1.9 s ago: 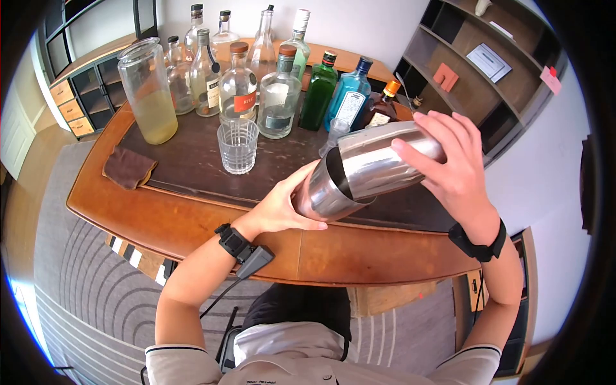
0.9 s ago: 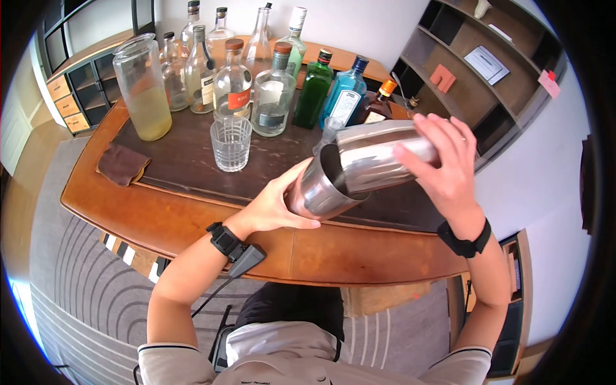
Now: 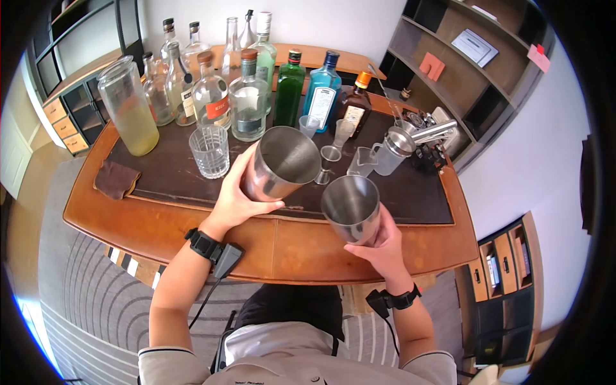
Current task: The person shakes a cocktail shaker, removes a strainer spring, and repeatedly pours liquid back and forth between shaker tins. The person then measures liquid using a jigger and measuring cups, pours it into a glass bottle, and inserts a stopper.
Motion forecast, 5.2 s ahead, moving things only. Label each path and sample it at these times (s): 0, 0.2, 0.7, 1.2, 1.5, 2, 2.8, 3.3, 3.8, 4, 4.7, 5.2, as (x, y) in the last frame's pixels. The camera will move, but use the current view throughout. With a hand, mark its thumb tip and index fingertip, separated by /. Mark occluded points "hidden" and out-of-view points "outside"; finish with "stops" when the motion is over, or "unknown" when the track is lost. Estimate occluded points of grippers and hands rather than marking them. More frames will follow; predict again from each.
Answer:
steel shaker tin: (281, 165) (294, 166) (335, 176) (353, 172) (373, 170) (420, 170) (399, 171) (421, 182) (400, 154) (410, 174) (398, 173) (329, 131)
steel shaker tin: (353, 210) (347, 215) (367, 217) (366, 219) (369, 226) (369, 229) (373, 230) (364, 232) (374, 222) (371, 232) (375, 230) (381, 214)
left hand: (282, 206)/(262, 142) (286, 205)/(274, 138) (297, 192)/(339, 135) (302, 165)/(379, 146) (319, 149)/(397, 152) (396, 132)/(442, 160) (363, 145)/(423, 155) (410, 163)/(440, 182) (373, 122)/(420, 137) (384, 146)/(430, 157) (372, 147)/(416, 159) (297, 158)/(323, 99)
right hand: (348, 246)/(369, 197) (343, 251)/(367, 202) (348, 248)/(380, 205) (348, 248)/(380, 205) (349, 248)/(381, 206) (352, 247)/(381, 209) (352, 247)/(381, 209) (351, 249)/(378, 212) (353, 248)/(382, 209) stops

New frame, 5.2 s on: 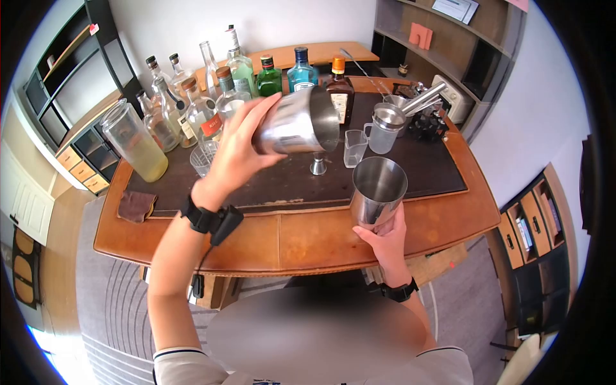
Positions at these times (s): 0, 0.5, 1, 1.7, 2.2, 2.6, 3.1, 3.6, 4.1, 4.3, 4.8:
steel shaker tin: (296, 122) (281, 152) (276, 158) (266, 156) (262, 163) stops
steel shaker tin: (377, 193) (379, 167) (332, 124) (269, 95) (263, 117) (282, 118) (281, 122) (280, 118) (281, 113) (294, 117) (285, 117)
left hand: (277, 154)/(280, 95) (286, 187)/(262, 135) (282, 195)/(259, 141) (275, 192)/(252, 140) stops
right hand: (355, 228)/(384, 188) (370, 203)/(400, 154) (358, 157)/(342, 98) (324, 73)/(252, 75) (307, 93)/(249, 101) (329, 95)/(270, 103) (325, 115)/(267, 105) (323, 113)/(267, 99) (325, 112)/(268, 94) (336, 115)/(283, 100) (323, 107)/(280, 107)

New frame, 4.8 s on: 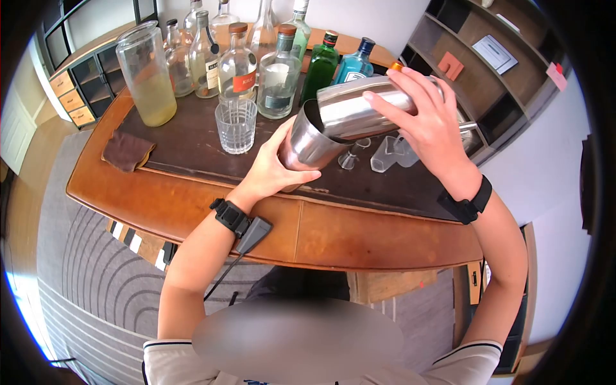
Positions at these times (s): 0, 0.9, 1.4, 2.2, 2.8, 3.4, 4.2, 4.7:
steel shaker tin: (311, 140) (302, 124) (350, 133) (394, 144) (461, 150) (456, 155) (431, 152) (415, 121)
steel shaker tin: (366, 106) (380, 189) (376, 191) (376, 202) (366, 207) (370, 209) (370, 199) (375, 196)
left hand: (319, 176)/(305, 115) (307, 162)/(277, 103) (322, 164)/(345, 91) (343, 123)/(422, 134) (453, 113)/(479, 150) (450, 121)/(477, 150) (392, 119)/(463, 125) (378, 93)/(445, 98)
right hand: (405, 112)/(370, 95) (358, 224)/(390, 188) (358, 230)/(385, 188) (359, 233)/(386, 190) (356, 234)/(389, 191) (360, 235)/(389, 191) (355, 236)/(388, 191) (362, 234)/(390, 193)

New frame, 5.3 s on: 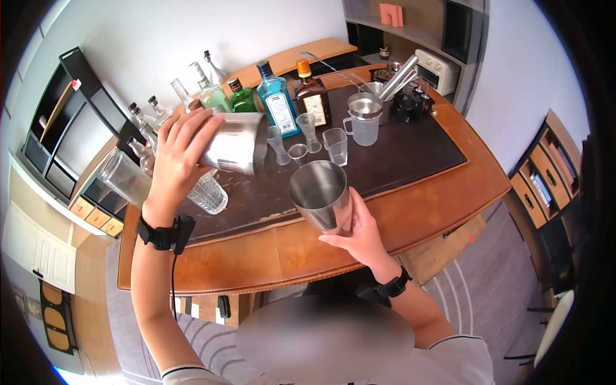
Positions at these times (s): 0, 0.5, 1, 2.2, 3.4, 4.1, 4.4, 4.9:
steel shaker tin: (231, 142) (247, 178) (248, 185) hidden (246, 191) (248, 199) (248, 192) (249, 192)
steel shaker tin: (322, 197) (332, 190) (320, 134) (196, 134) (238, 138) (239, 154) (247, 137) (298, 126)
left hand: (204, 160)/(220, 115) (261, 209)/(228, 166) (261, 218)/(232, 172) unknown
right hand: (321, 240)/(342, 185) (327, 233)/(345, 181) (334, 175)/(339, 110) (221, 95)/(185, 128) (267, 115)/(229, 136) (269, 125)/(231, 142) (276, 116)/(240, 138) (340, 129)/(302, 108)

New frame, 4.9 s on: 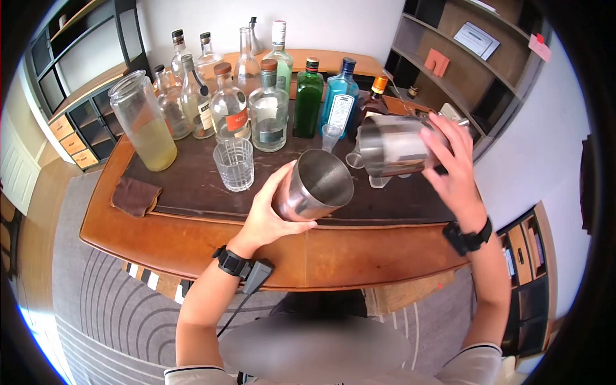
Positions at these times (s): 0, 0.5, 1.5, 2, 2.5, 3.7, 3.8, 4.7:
steel shaker tin: (313, 187) (310, 176) (390, 172) (438, 177) (440, 181) (419, 173) (424, 184) (328, 163)
steel shaker tin: (397, 145) (386, 210) (386, 222) (386, 232) (387, 236) (391, 233) (390, 238) (395, 222)
left hand: (314, 226)/(295, 161) (301, 210)/(289, 146) (336, 161)/(416, 150) (418, 147)/(463, 170) (425, 161)/(462, 179) (397, 159)/(437, 167) (398, 161)/(439, 167) (328, 202)/(310, 137)
right hand: (425, 164)/(419, 135) (377, 248)/(401, 202) (376, 254)/(399, 210) (377, 257)/(400, 212) (376, 258)/(399, 214) (375, 261)/(399, 215) (375, 261)/(398, 216) (378, 258)/(403, 215)

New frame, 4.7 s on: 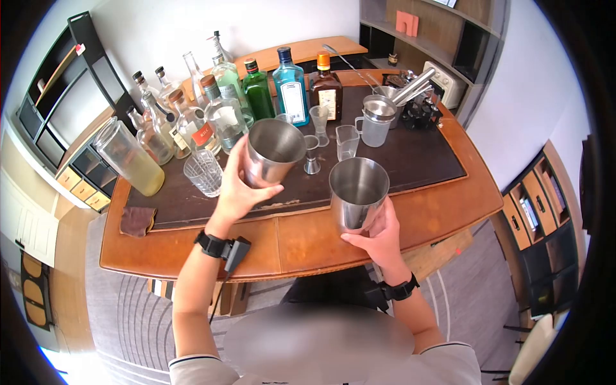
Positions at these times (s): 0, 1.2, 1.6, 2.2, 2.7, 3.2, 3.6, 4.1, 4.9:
steel shaker tin: (271, 152) (273, 167) (274, 168) (272, 175) (273, 167) (273, 166) (269, 172) (267, 172) (252, 163)
steel shaker tin: (359, 194) (302, 120) (266, 93) (266, 109) (279, 90) (311, 90) (292, 123) (296, 122) (340, 177)
left hand: (280, 188)/(249, 133) (285, 201)/(256, 149) (284, 201)/(255, 149) (283, 202)/(253, 149) (283, 203)/(254, 151) (282, 203)/(253, 150) (283, 203)/(253, 151) (282, 203)/(252, 150) (261, 196)/(223, 143)
right hand: (344, 236)/(370, 185) (347, 116)/(298, 96) (309, 70)/(264, 78) (303, 95)/(262, 116) (324, 80)/(285, 86) (348, 84)/(309, 89) (330, 104)/(292, 115) (334, 107)/(298, 116) (335, 217)/(356, 166)

